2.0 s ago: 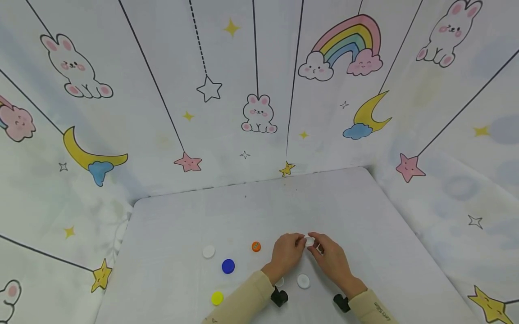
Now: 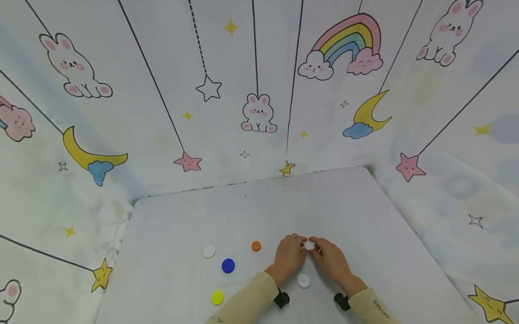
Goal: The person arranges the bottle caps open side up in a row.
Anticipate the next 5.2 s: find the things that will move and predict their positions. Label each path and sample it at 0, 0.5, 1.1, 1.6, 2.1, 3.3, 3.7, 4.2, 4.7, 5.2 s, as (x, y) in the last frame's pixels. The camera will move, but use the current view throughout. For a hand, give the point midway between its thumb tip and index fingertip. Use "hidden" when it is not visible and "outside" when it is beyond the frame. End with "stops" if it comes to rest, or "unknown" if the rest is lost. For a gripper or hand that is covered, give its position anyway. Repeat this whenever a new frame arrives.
left hand: (308, 247) (307, 249) (307, 251) (307, 250) (306, 248) (285, 246) (281, 247) (282, 251) stops
right hand: (312, 247) (312, 249) (311, 251) (311, 252) (311, 250) (293, 248) (290, 249) (290, 251) stops

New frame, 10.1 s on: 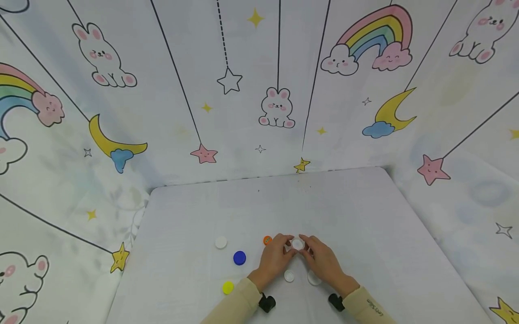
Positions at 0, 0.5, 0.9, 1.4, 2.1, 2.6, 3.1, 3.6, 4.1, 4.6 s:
left hand: (297, 245) (296, 247) (294, 249) (295, 250) (293, 250) (280, 245) (266, 243) stops
right hand: (303, 246) (302, 248) (301, 249) (300, 251) (300, 248) (290, 246) (279, 242) (273, 240) (271, 240) (268, 242)

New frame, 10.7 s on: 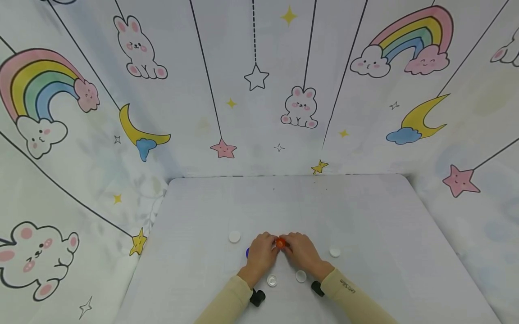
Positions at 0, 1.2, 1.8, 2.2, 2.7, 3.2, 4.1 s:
left hand: (280, 245) (276, 245) (261, 249) (253, 253) stops
right hand: (282, 245) (279, 242) (265, 251) (259, 254) (256, 254) stops

